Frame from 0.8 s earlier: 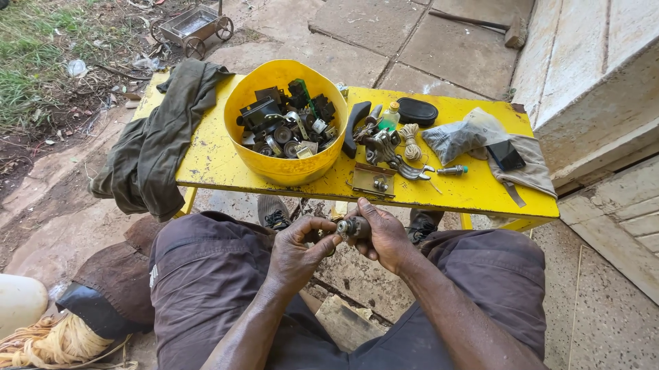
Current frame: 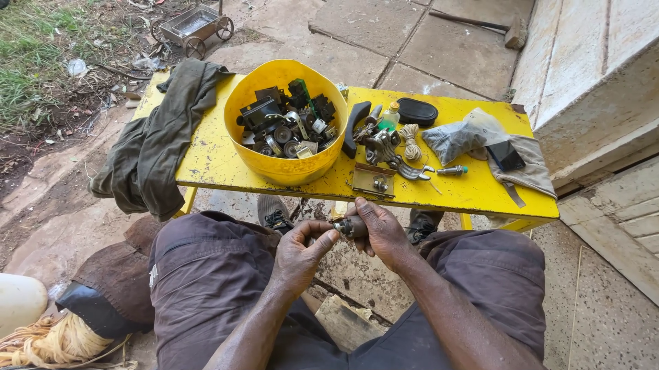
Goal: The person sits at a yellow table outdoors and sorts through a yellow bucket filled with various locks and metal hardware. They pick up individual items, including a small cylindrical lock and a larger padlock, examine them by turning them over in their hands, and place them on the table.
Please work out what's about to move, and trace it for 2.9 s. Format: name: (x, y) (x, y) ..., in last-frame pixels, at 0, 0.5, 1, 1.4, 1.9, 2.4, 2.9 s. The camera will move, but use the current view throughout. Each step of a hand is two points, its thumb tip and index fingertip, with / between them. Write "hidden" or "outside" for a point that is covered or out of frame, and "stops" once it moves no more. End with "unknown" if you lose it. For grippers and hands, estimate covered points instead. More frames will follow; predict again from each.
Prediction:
small cylindrical metal lock: (352, 227) (347, 228) (345, 227) (340, 226) (340, 223) (321, 222) (319, 222)
left hand: (336, 233)/(334, 228) (330, 238)/(332, 223) (326, 238)/(324, 225) (323, 232)/(325, 218) (340, 236)/(323, 202) (337, 231)/(324, 210) (334, 230)/(317, 209)
right hand: (360, 199)/(346, 216) (351, 207)/(349, 217) (350, 208)/(347, 216) (340, 215)/(342, 213) (353, 207)/(344, 207) (347, 219)/(340, 203) (346, 237)/(331, 212)

